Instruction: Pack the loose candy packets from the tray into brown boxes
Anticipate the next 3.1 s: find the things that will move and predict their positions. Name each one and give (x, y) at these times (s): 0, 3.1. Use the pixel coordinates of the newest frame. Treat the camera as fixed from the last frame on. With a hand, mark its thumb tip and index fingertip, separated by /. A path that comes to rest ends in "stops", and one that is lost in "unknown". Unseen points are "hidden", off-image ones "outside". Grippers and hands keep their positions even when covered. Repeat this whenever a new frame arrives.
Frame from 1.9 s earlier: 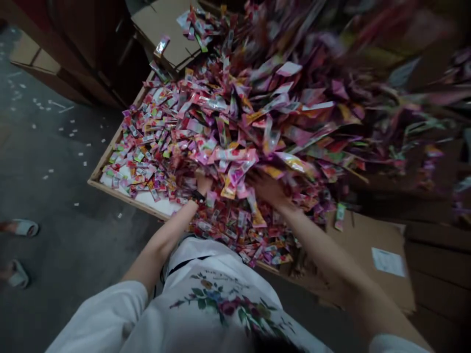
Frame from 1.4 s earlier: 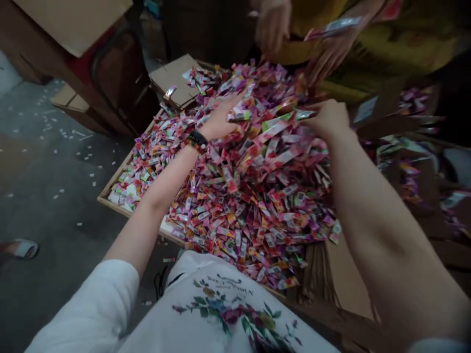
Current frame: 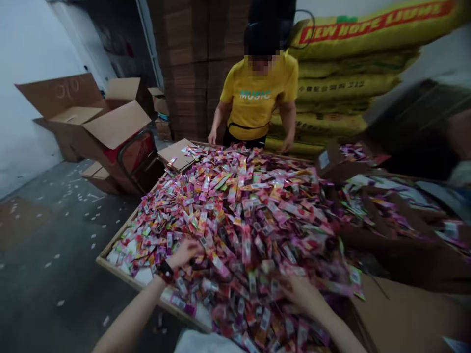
brown cardboard box with white label: (412, 319) outside
heap of colorful candy packets: (232, 226) (246, 233)
right hand: (284, 283)/(276, 275) outside

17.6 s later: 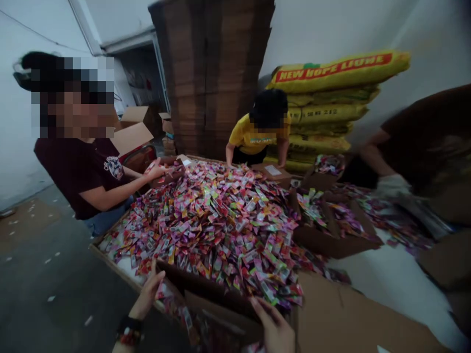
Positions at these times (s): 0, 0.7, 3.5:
brown cardboard box with white label: (210, 309) (179, 312) (182, 288)
heap of colorful candy packets: (213, 226) (213, 226) (205, 207)
left hand: (161, 267)/(162, 256) (175, 314)/(183, 278) (166, 308)/(170, 298)
right hand: (251, 294)/(252, 296) (198, 317)/(193, 291) (220, 250)/(214, 243)

